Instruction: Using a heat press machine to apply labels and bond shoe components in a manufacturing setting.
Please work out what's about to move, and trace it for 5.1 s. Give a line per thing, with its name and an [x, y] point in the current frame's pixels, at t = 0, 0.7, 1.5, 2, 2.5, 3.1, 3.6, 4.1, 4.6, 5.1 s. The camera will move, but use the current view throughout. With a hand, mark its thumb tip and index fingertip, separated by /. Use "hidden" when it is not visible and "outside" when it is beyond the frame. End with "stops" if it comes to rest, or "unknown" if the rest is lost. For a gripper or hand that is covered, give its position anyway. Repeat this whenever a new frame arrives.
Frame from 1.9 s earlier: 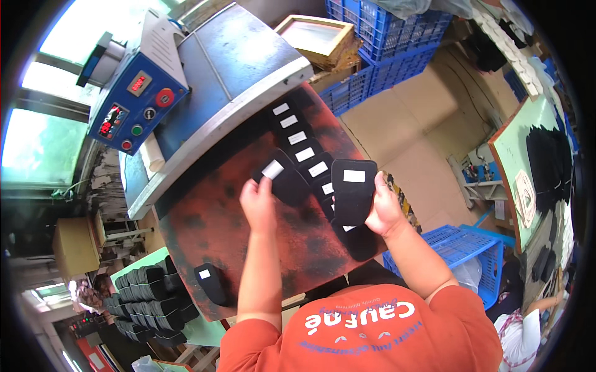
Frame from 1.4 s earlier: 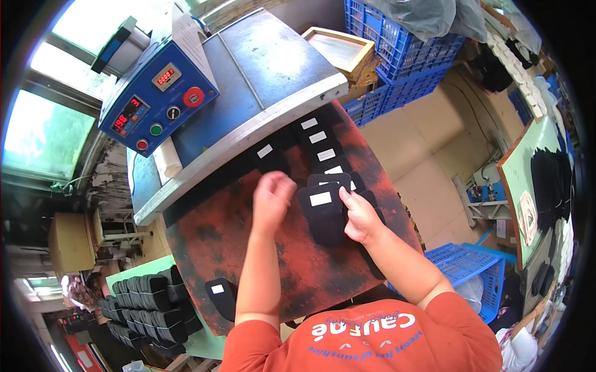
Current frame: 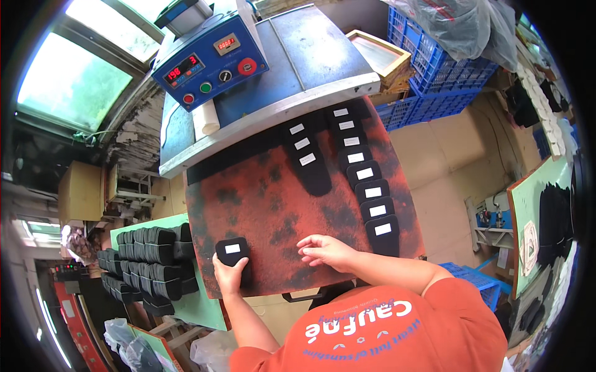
stack of labeled black shoe pieces: [234, 259] [320, 226] [367, 221] [370, 221] [383, 218] [384, 223] [388, 216] [354, 213] [309, 216] [302, 206]
black shoe piece with white label: hidden hidden hidden hidden hidden hidden hidden [296, 196] [259, 148] [259, 148]
left hand: [243, 261]/[215, 251] [320, 228]/[298, 213] [302, 185]/[299, 183] [306, 196]/[302, 190] [312, 214]/[308, 207] [318, 233]/[312, 224] [324, 252]/[319, 245] [285, 204]/[285, 204] [279, 183]/[277, 178] [268, 176]/[263, 169]
right hand: [303, 251]/[298, 248] [336, 221]/[318, 210] [385, 212]/[368, 203] [388, 210]/[375, 200] [403, 204]/[384, 198] [406, 201]/[388, 196] [413, 193]/[392, 188] [378, 195]/[357, 191] [332, 194]/[320, 189] [324, 184]/[309, 181]

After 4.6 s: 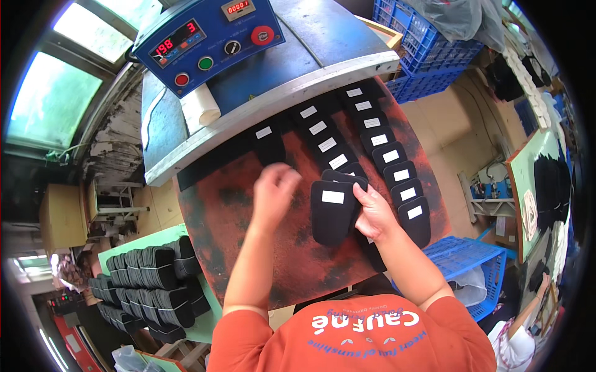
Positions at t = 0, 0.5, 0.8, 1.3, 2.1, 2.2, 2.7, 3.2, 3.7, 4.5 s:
stack of labeled black shoe pieces: [332, 210] [323, 199] [333, 188] hidden hidden hidden hidden hidden hidden hidden
bundle of black shoe pieces: hidden hidden hidden hidden [165, 329] [165, 329] [180, 328] [212, 339] [236, 316] [225, 323]
left hand: [291, 177]/[286, 171] [276, 170]/[267, 163] [266, 175]/[261, 171] [274, 186]/[269, 182] [183, 334]/[178, 338] [175, 337]/[172, 343] [183, 340]/[182, 337] [204, 360]/[201, 360] [238, 357]/[237, 354] [216, 332]/[213, 324]
right hand: [357, 182]/[340, 177] [344, 172]/[326, 171] [349, 166]/[333, 165] [325, 194]/[319, 185] [296, 280]/[290, 277] [272, 290]/[268, 288] [202, 349]/[189, 352] [207, 344]/[197, 319] [224, 312]/[233, 299] [218, 311]/[228, 299]

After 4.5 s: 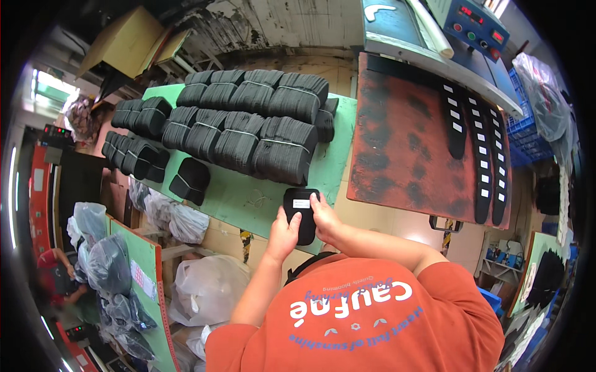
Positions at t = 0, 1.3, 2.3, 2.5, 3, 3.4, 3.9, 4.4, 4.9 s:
bundle of black shoe pieces: [301, 214] [472, 208] [470, 213] [465, 218] [463, 224] [469, 217] [462, 170] [447, 145] [447, 147]
black shoe piece with white label: hidden hidden [467, 166] [480, 162] [480, 162] [480, 162] hidden hidden hidden
black shoe piece with white label: hidden hidden hidden [470, 206] [464, 177] [464, 177] hidden hidden hidden
black shoe piece with white label: hidden hidden hidden hidden [449, 221] [438, 199] [441, 212] stops
black shoe piece with white label: hidden hidden hidden hidden hidden hidden [412, 94] [421, 81] [421, 81]
black shoe piece with white label: hidden hidden hidden hidden hidden hidden hidden [428, 114] [423, 92]
left hand: [297, 214]/[290, 207] [437, 144]/[434, 142] [439, 150]/[436, 145] [452, 182]/[451, 177] [452, 195]/[452, 189] [442, 191]/[440, 184] [405, 90]/[403, 91] [416, 104]/[413, 98] [416, 111]/[413, 107]
right hand: [310, 193]/[314, 194] [485, 213]/[474, 199] [479, 216]/[475, 206] [473, 215]/[469, 206] [474, 221]/[469, 211] [482, 217]/[477, 207] [477, 170]/[467, 156] [461, 142]/[453, 136] [459, 140]/[452, 134]

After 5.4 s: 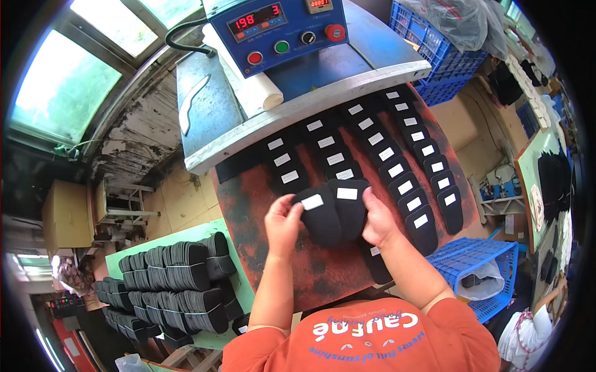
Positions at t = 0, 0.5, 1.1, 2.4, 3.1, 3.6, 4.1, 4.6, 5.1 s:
bundle of black shoe pieces: [349, 208] [357, 219] [365, 231] hidden hidden hidden hidden hidden hidden
stack of labeled black shoe pieces: [242, 325] [242, 325] [242, 325] [242, 325] [242, 325] [242, 325] [251, 320] [277, 332] [369, 285]
black shoe piece with white label: [319, 216] [299, 200] [299, 200] [299, 200] [299, 200] [299, 200] hidden hidden hidden
black shoe piece with white label: hidden [323, 228] [308, 221] [308, 221] [308, 221] [308, 221] hidden hidden hidden
left hand: [300, 206]/[295, 197] [301, 219]/[298, 213] [300, 234]/[293, 226] [323, 231]/[303, 201] [323, 230]/[304, 201] [289, 249]/[267, 232] [259, 322]/[237, 326] [275, 334]/[266, 321] [314, 291]/[313, 283]
right hand: [363, 190]/[346, 187] [376, 196]/[352, 197] [376, 211]/[360, 214] [308, 193]/[312, 193] [312, 187]/[320, 184] [316, 204]/[321, 203] [317, 304]/[319, 302] [312, 328]/[303, 317] [385, 273]/[360, 269]

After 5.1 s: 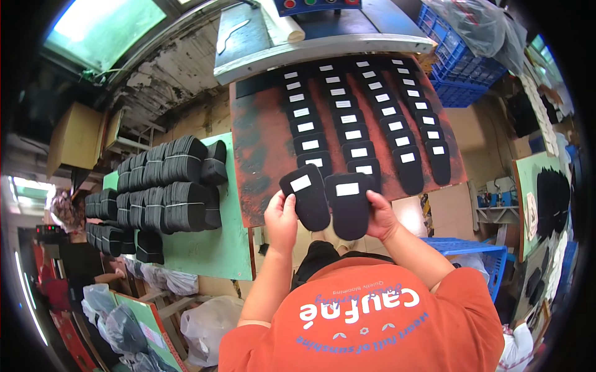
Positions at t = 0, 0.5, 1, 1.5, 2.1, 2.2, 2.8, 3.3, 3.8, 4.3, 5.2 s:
stack of labeled black shoe pieces: [350, 204] [360, 193] [312, 133] [291, 129] [287, 128] [289, 128] [298, 130] [302, 137] [311, 150] hidden hidden
black shoe piece with white label: [307, 197] [318, 194] [324, 203] [324, 203] [324, 203] [324, 203] [324, 203] [324, 203] [324, 203] [324, 203] hidden
black shoe piece with white label: hidden hidden [300, 129] [255, 101] [255, 88] stops
black shoe piece with white label: hidden hidden hidden hidden hidden hidden [279, 135] [264, 121] stops
black shoe piece with white label: hidden hidden hidden hidden hidden hidden hidden [280, 146] [268, 135] stops
black shoe piece with white label: hidden hidden hidden hidden hidden hidden hidden hidden [287, 161] [271, 152] [271, 152]
black shoe piece with white label: hidden hidden hidden hidden hidden hidden hidden hidden hidden [296, 181] [278, 182]
left hand: [295, 197]/[296, 190] [304, 187]/[295, 176] [284, 124]/[285, 125] [243, 98]/[239, 99] [251, 106]/[244, 97] [265, 118]/[262, 107] [264, 131]/[261, 123] [266, 142]/[264, 133] [269, 154]/[268, 147] [277, 171]/[275, 164] [275, 179]/[270, 177]
right hand: [368, 191]/[343, 188] [372, 185]/[364, 173] [317, 128]/[320, 120] [300, 123]/[300, 118] [298, 119]/[294, 117] [297, 119]/[295, 116] [304, 116]/[295, 117] [310, 123]/[296, 124] [321, 134]/[304, 136] [318, 154]/[300, 155] [330, 173]/[317, 178]

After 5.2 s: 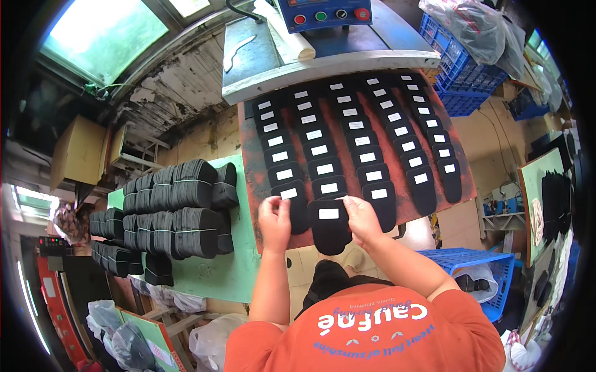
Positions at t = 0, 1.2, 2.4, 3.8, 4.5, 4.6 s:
red heat press tray: [352, 149] [344, 124] [329, 97] hidden hidden hidden
bundle of black shoe pieces: [158, 270] [158, 270] [165, 297] [259, 229] [241, 277] [239, 278]
black shoe piece with white label: [330, 226] [282, 161] hidden hidden hidden hidden
left hand: [289, 204]/[284, 201] [222, 252]/[216, 250] [172, 310]/[169, 308] [285, 286]/[282, 286] [238, 291]/[222, 278] [242, 293]/[221, 281]
right hand: [345, 197]/[333, 203] [384, 168]/[378, 172] [371, 94]/[363, 98] [252, 212]/[248, 218] [251, 258]/[248, 253] [251, 261]/[250, 253]

